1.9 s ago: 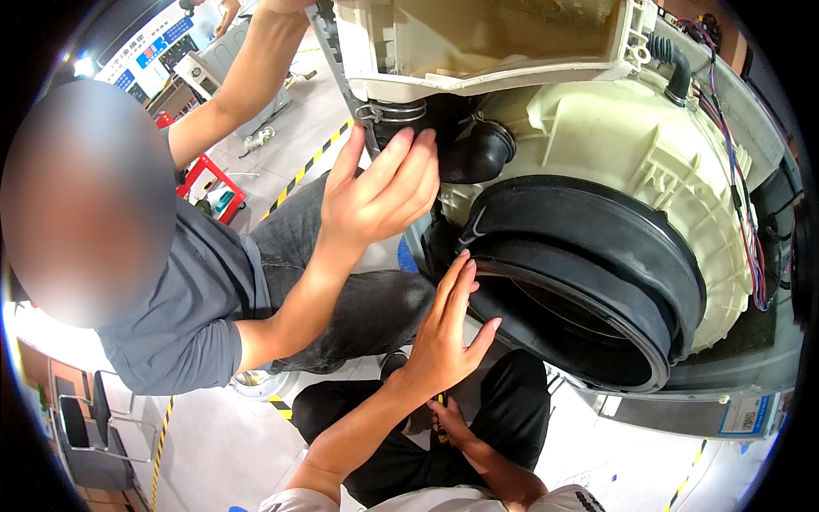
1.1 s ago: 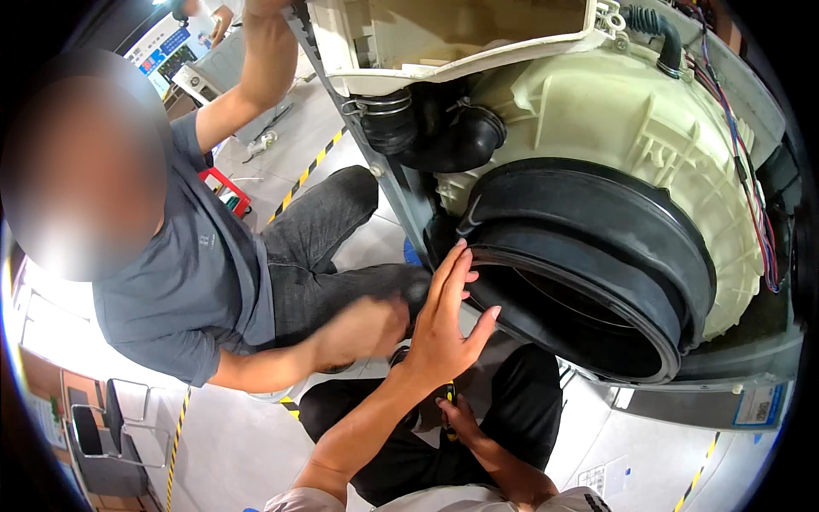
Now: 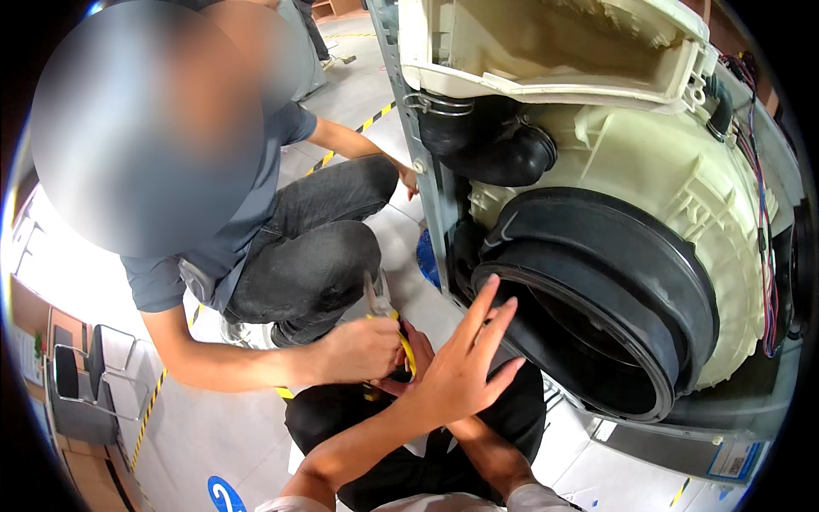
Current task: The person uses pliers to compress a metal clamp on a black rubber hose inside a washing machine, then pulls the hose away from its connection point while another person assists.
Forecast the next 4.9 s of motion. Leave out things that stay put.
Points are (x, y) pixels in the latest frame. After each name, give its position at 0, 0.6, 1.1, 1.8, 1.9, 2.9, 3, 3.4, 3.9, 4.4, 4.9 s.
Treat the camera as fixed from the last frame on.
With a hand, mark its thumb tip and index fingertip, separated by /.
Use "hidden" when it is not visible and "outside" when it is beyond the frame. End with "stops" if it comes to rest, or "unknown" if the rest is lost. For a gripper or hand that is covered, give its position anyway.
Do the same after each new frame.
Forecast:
yellow and black pliers: (390, 326) (330, 141) (322, 99) (481, 137) (487, 137) (542, 126) (543, 128) (539, 141) (535, 145) (516, 144) (396, 295)
white plastic detergent dispenser housing: (550, 51) (550, 51) (550, 51) (550, 51) (550, 51) (616, 39) (615, 37) (609, 34) (599, 24) (599, 28) (603, 30)
left hand: (518, 364)/(513, 304) (487, 366)/(488, 329) (431, 394)/(430, 369) (378, 417)/(375, 401) (375, 418)/(372, 403) (400, 410)/(406, 398) stops
right hand: (382, 376)/(404, 324) (554, 420)/(566, 392) (726, 279)/(754, 226) (696, 251)/(736, 202) (699, 248)/(738, 199) (718, 172)/(733, 151) (717, 172)/(733, 152) stops

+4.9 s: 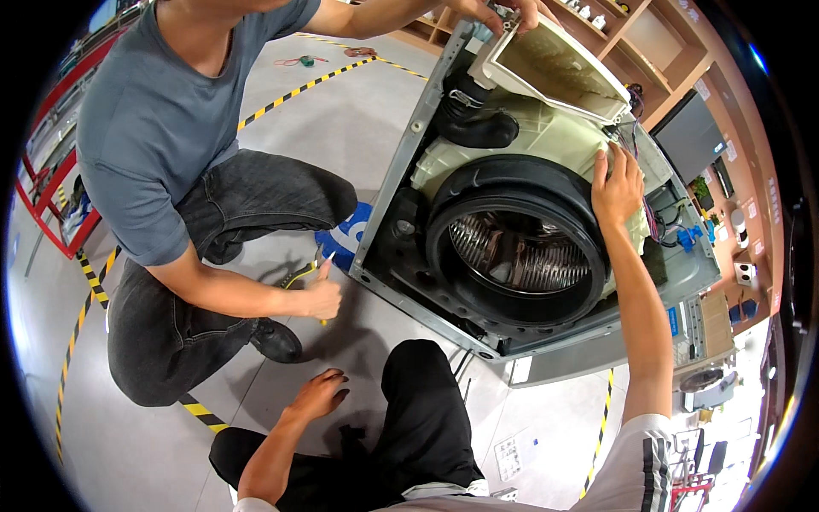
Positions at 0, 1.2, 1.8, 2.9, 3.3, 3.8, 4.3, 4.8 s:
yellow and black pliers: (314, 273) hidden hidden hidden (311, 317) stops
black rubber hose with metal clamp: (471, 123) (483, 119) (476, 112) hidden hidden (486, 118) stops
white plastic detergent dispenser housing: (555, 72) (565, 71) (565, 69) (562, 71) (563, 68) (565, 67) (572, 61) (576, 61)

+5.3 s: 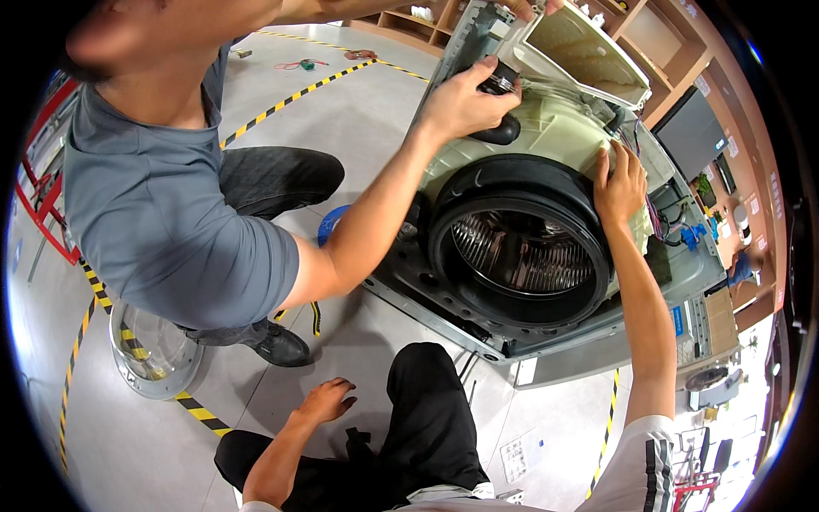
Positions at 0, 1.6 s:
white plastic detergent dispenser housing: (581, 55) (555, 63)

